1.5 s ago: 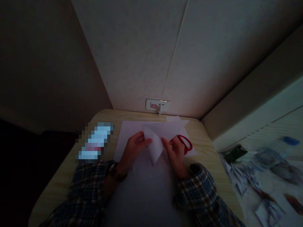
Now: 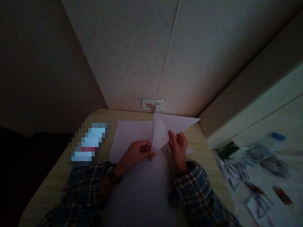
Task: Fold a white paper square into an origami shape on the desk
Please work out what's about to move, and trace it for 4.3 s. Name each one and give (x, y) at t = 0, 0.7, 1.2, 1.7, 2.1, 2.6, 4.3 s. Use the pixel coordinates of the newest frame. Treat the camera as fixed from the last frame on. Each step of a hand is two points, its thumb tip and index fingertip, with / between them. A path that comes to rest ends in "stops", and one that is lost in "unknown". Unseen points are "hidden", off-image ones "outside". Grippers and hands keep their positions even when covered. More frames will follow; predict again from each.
folded white paper square: (165, 128) (154, 137) (148, 141) (149, 140) (154, 143) (153, 141) (148, 141)
left hand: (157, 154)/(151, 154) (147, 137)/(146, 142) (140, 133)/(137, 137) (134, 130)/(134, 135) (137, 131)/(137, 133) (140, 132)/(137, 127) (141, 133)/(139, 128)
right hand: (171, 132)/(172, 140) (158, 138)/(160, 146) (153, 142)/(154, 148) (155, 140)/(157, 148) (167, 141)/(159, 137) (159, 136)/(157, 131) unknown

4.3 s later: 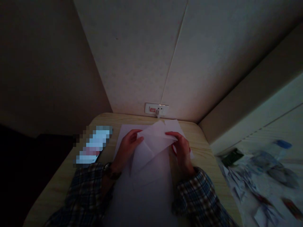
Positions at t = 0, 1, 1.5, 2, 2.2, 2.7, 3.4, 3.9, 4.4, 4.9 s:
folded white paper square: (151, 145) (154, 151) (156, 150) (156, 148) (158, 143) (161, 141) (153, 134) (155, 132) (157, 132) (160, 137)
left hand: (145, 137)/(142, 132) (144, 146)/(147, 139) (148, 141)/(147, 141) (148, 140)/(146, 138) (148, 139)/(148, 138) (149, 141)/(149, 138) (141, 134)/(138, 134) (142, 135)/(139, 128) (146, 137)/(145, 133) (145, 139)/(147, 139)

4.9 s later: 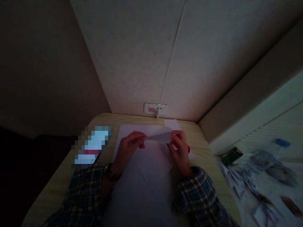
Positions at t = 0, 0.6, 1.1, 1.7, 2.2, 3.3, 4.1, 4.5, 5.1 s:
folded white paper square: (160, 137) (157, 144) (155, 143) (154, 141) (154, 141) (152, 140) (152, 141) (151, 142) (147, 149)
left hand: (144, 139)/(146, 139) (144, 137)/(143, 134) (148, 142)/(147, 137) (149, 141)/(148, 138) (149, 141)/(147, 138) (146, 138)/(143, 134) (146, 140)/(144, 136) (146, 139)/(143, 134) (143, 136)/(137, 143)
right hand: (168, 141)/(164, 139) (169, 140)/(162, 136) (162, 145)/(160, 133) (159, 142)/(157, 145) (158, 143)/(154, 143) (155, 147)/(155, 152) (158, 143)/(156, 147) (157, 144)/(158, 150) (158, 143)/(161, 154)

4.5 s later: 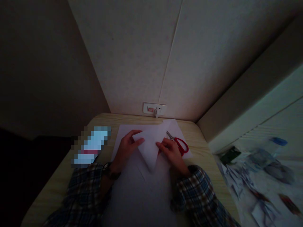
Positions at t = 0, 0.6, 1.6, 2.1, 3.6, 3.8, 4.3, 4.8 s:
folded white paper square: (150, 142) (146, 149) (145, 146) (147, 149) (151, 148) (151, 149) (147, 164) (149, 155)
left hand: (145, 139)/(142, 134) (142, 136)/(136, 143) (141, 135)/(142, 130) (143, 138)/(143, 131) (144, 140)/(140, 133) (142, 143)/(143, 137) (143, 150)/(149, 146) (148, 143)/(150, 142)
right hand: (156, 144)/(156, 149) (157, 143)/(160, 153) (153, 151)/(155, 134) (161, 145)/(154, 139) (162, 145)/(160, 128) (162, 143)/(162, 127) (165, 144)/(163, 128) (177, 132)/(165, 128)

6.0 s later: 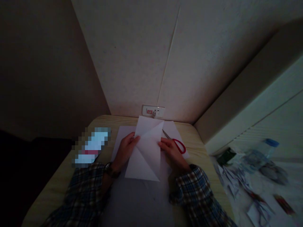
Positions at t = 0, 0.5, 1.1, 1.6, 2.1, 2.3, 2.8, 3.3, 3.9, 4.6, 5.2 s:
folded white paper square: (146, 148) (146, 145) (147, 141) (143, 136) (136, 130) (137, 130) (137, 129) (139, 130) (144, 137) (154, 138) (156, 139)
left hand: (142, 137)/(141, 138) (141, 137)/(140, 140) (141, 137)/(141, 132) (137, 134)/(136, 130) (133, 133)/(129, 128) (134, 133)/(129, 127) (135, 135)/(130, 126) (136, 135)/(131, 126) (139, 137)/(138, 130) (146, 144)/(149, 140) (147, 144)/(152, 141)
right hand: (158, 143)/(153, 142) (157, 145)/(152, 144) (157, 145)/(152, 144) (159, 145)/(158, 130) (153, 148)/(154, 132) (153, 145)/(156, 130) (160, 143)/(163, 128) (158, 149)/(163, 129) (157, 152)/(149, 153) (150, 152)/(146, 154) (150, 149)/(151, 149)

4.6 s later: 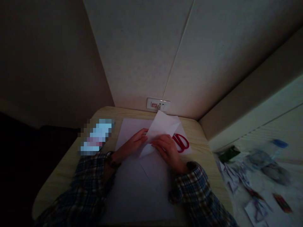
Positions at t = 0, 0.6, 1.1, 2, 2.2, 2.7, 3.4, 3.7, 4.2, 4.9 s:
folded white paper square: (159, 132) (161, 132) (157, 130) (160, 125) (160, 125) (160, 126) (161, 126) (162, 126) (163, 126) (158, 128)
right hand: (154, 145)/(150, 147) (154, 142)/(155, 142) (162, 137)/(169, 131) (159, 138)/(159, 137) (159, 139)/(159, 138) (158, 139)/(159, 138) (158, 139)/(159, 138) (157, 139)/(159, 136) (158, 139)/(160, 136) (162, 136)/(164, 144)

